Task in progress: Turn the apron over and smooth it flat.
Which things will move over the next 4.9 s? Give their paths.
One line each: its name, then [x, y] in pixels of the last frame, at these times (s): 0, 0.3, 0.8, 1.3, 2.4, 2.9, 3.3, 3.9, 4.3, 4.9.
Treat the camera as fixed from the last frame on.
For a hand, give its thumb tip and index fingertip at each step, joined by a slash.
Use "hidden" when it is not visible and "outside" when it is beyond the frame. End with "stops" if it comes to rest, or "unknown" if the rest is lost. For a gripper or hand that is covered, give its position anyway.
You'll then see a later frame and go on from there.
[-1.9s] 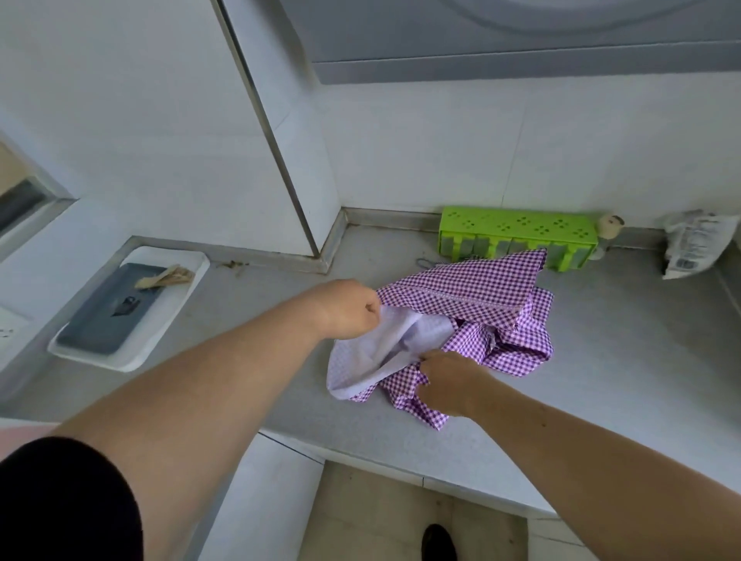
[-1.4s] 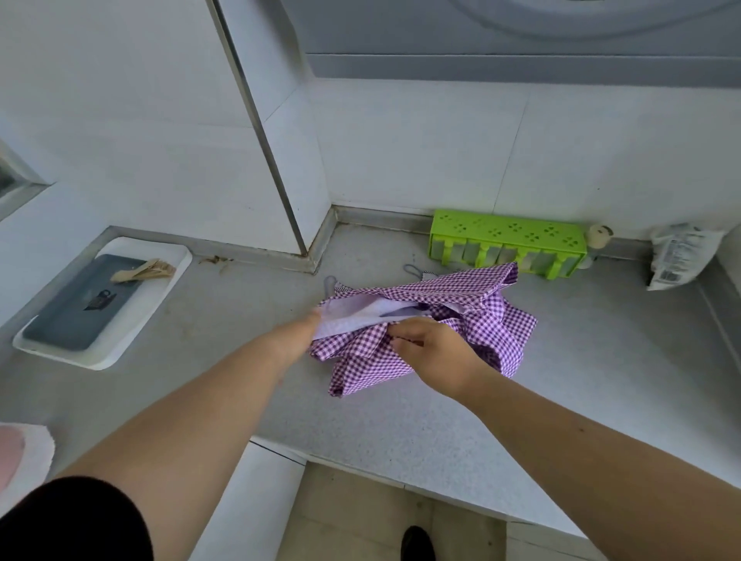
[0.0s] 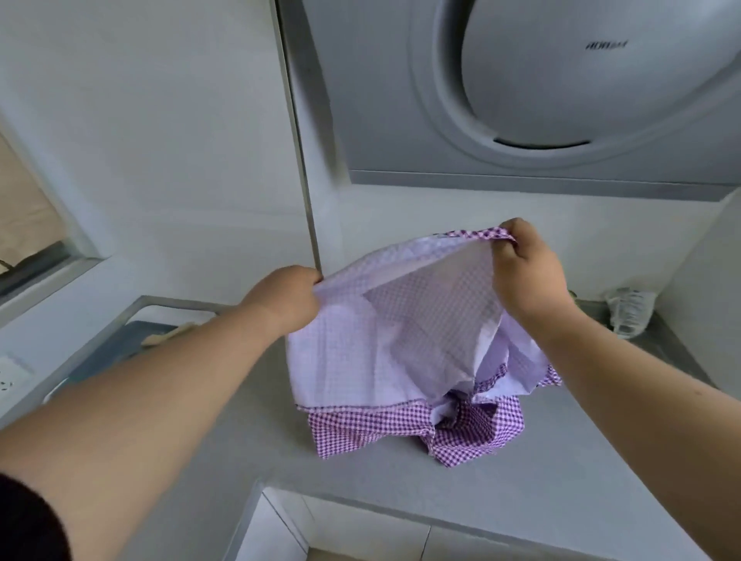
purple checkered apron: [417, 347] [443, 359] [436, 397] [471, 448] [504, 419] [510, 408] [517, 411] [466, 450] [460, 440] [454, 420]
left hand: [306, 294]/[309, 302] [278, 263]/[292, 262] [342, 201]/[328, 182] [489, 266]/[507, 260] [460, 258]/[479, 257] [479, 392]/[483, 361] [447, 339]/[452, 322] [455, 327]/[463, 318] [398, 354]/[388, 352] [409, 288]/[398, 312]
right hand: [504, 240]/[498, 248] [565, 245]/[563, 267] [512, 310]/[540, 280] [436, 344]/[438, 349] [514, 337]/[543, 273] [577, 248]/[536, 280] [632, 302]/[603, 310] [498, 400]/[495, 356] [555, 335]/[541, 332] [560, 301]/[566, 337]

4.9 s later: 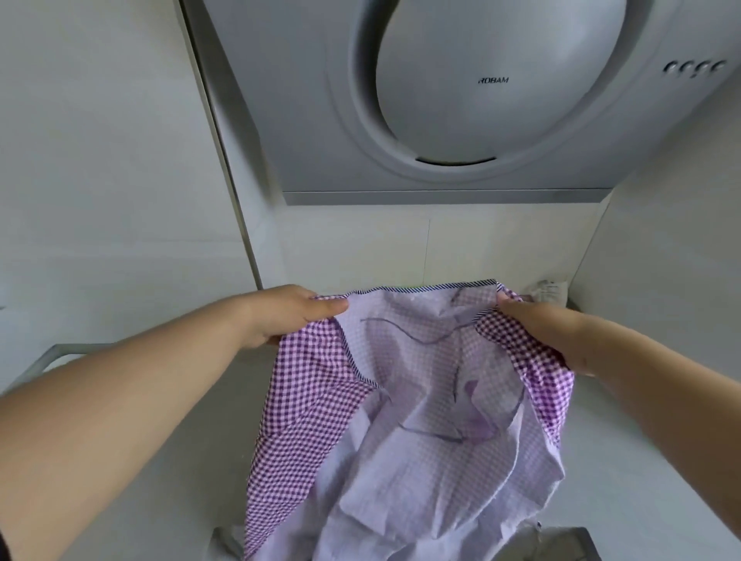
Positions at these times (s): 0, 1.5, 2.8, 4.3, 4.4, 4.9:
purple checkered apron: [405, 422] [454, 426] [399, 449] [370, 502] [366, 510] [388, 465]
left hand: [351, 304]/[343, 328] [378, 296]/[361, 323] [413, 334]/[414, 337] [279, 302]/[289, 318] [300, 331]/[310, 330] [312, 317]/[300, 348]
right hand: [482, 299]/[492, 330] [520, 301]/[523, 301] [453, 378]/[448, 371] [517, 393]/[499, 395] [477, 419]/[470, 412] [536, 331]/[534, 353]

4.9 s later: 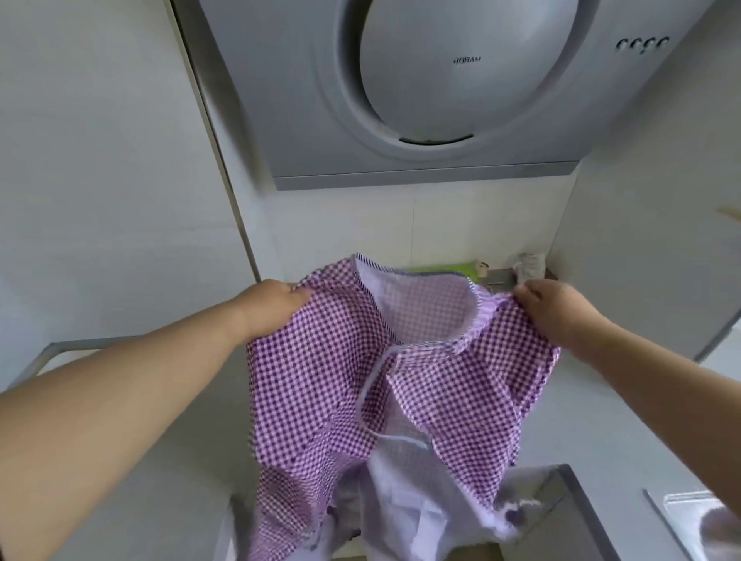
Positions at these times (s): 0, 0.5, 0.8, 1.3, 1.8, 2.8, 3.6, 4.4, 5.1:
purple checkered apron: [394, 411] [400, 431] [406, 404] [396, 429] [367, 476] outside outside [411, 481] [429, 371]
left hand: [315, 285]/[305, 315] [361, 334]/[338, 338] [357, 293]/[345, 315] [339, 296]/[346, 313] [292, 374]/[281, 386] outside [364, 479]/[345, 496] [328, 320]/[297, 349] [356, 266]/[342, 273]
right hand: [517, 284]/[516, 304] [486, 371]/[504, 364] [508, 266]/[511, 290] [473, 368]/[485, 371] [492, 388]/[487, 404] outside [614, 462]/[592, 452] [525, 331]/[529, 326] [477, 264]/[484, 268]

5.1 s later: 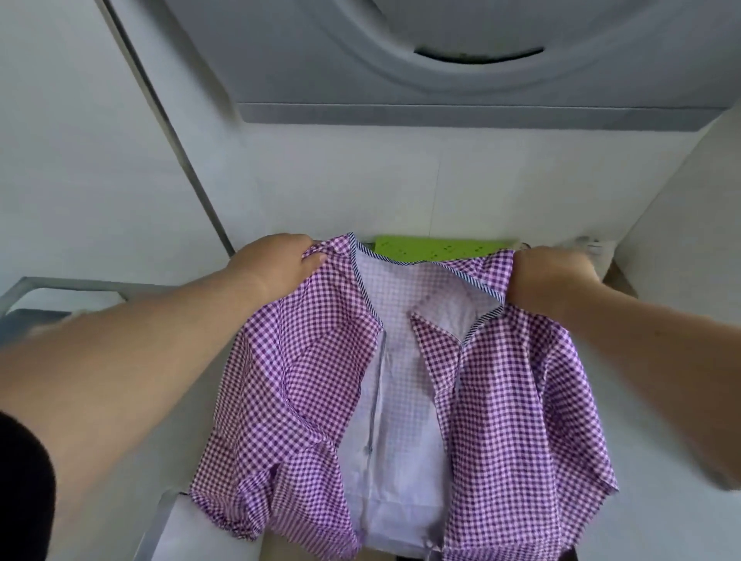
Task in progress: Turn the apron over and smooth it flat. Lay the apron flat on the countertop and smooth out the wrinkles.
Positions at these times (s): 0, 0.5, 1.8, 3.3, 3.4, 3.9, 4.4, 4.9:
purple checkered apron: [403, 411] [395, 391] [376, 406] [363, 399] [362, 399] [375, 419] [362, 405] [370, 384]
left hand: [327, 250]/[313, 253] [323, 264]/[315, 275] [306, 401]/[288, 348] [274, 374]/[278, 388] [267, 370]/[254, 379] [290, 412]/[304, 355] [291, 398]/[286, 388] [300, 392]/[286, 385]
right hand: [505, 268]/[515, 273] [476, 275]/[473, 281] [356, 383]/[362, 339] [359, 372]/[363, 337] [361, 369]/[365, 335] [354, 392]/[329, 382] [353, 373]/[345, 377] [320, 401]/[320, 413]

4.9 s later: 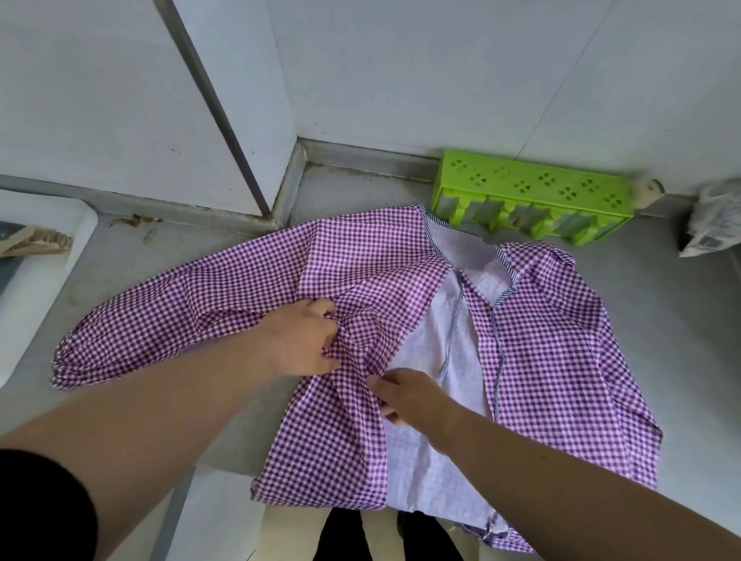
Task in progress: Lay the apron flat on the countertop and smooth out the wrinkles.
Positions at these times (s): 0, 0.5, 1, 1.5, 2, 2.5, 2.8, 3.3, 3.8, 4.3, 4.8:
purple checkered apron: [434, 364] [444, 370] [443, 380] [448, 376] [450, 373] [439, 375] [443, 378] [458, 384] [452, 379] [456, 390] [460, 395]
left hand: [343, 366]/[323, 354] [329, 390]/[327, 321] [310, 403]/[337, 329] [331, 399]/[332, 356] [325, 379]/[315, 305] [279, 310]/[280, 280] [383, 410]/[405, 347] [381, 437]/[423, 349] [392, 432]/[423, 351] [455, 374]/[468, 325] [471, 370]/[462, 336]
right hand: [369, 381]/[369, 395] [406, 378]/[395, 391] [385, 469]/[376, 456] [408, 403]/[422, 400] [455, 379]/[468, 387] [440, 377]/[453, 391] [460, 365]/[449, 366] [516, 469]/[486, 457] [442, 446]/[435, 431] [485, 397]/[478, 358] [618, 388]/[626, 378]

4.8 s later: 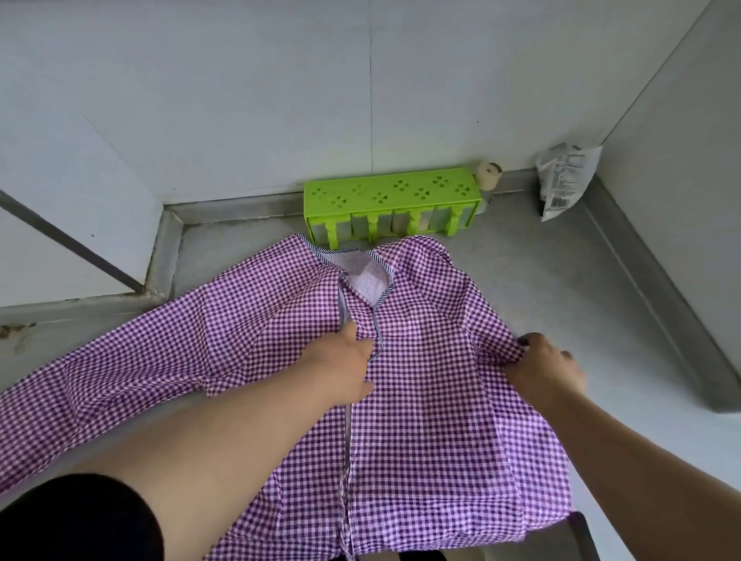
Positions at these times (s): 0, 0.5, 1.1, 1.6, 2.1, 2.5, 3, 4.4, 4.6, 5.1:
purple checkered apron: [370, 411] [369, 415] [375, 417] [384, 414] [382, 417] [390, 407] [365, 398] [349, 403] stops
left hand: [371, 384]/[360, 351] [401, 378]/[392, 357] [427, 389]/[421, 336] [418, 391]/[421, 337] [451, 389]/[466, 336] [443, 386]/[453, 327] [397, 369]/[406, 323] [334, 361]/[319, 300] [334, 348]/[318, 291] [308, 377]/[287, 315]
right hand: [509, 358]/[518, 346] [454, 370]/[435, 376] [464, 373]/[469, 382] [494, 344]/[501, 308] [590, 338]/[580, 336] [529, 348]/[518, 320] [496, 334]/[498, 323] [360, 363]/[367, 306] [361, 380]/[364, 314] [336, 385]/[337, 330]

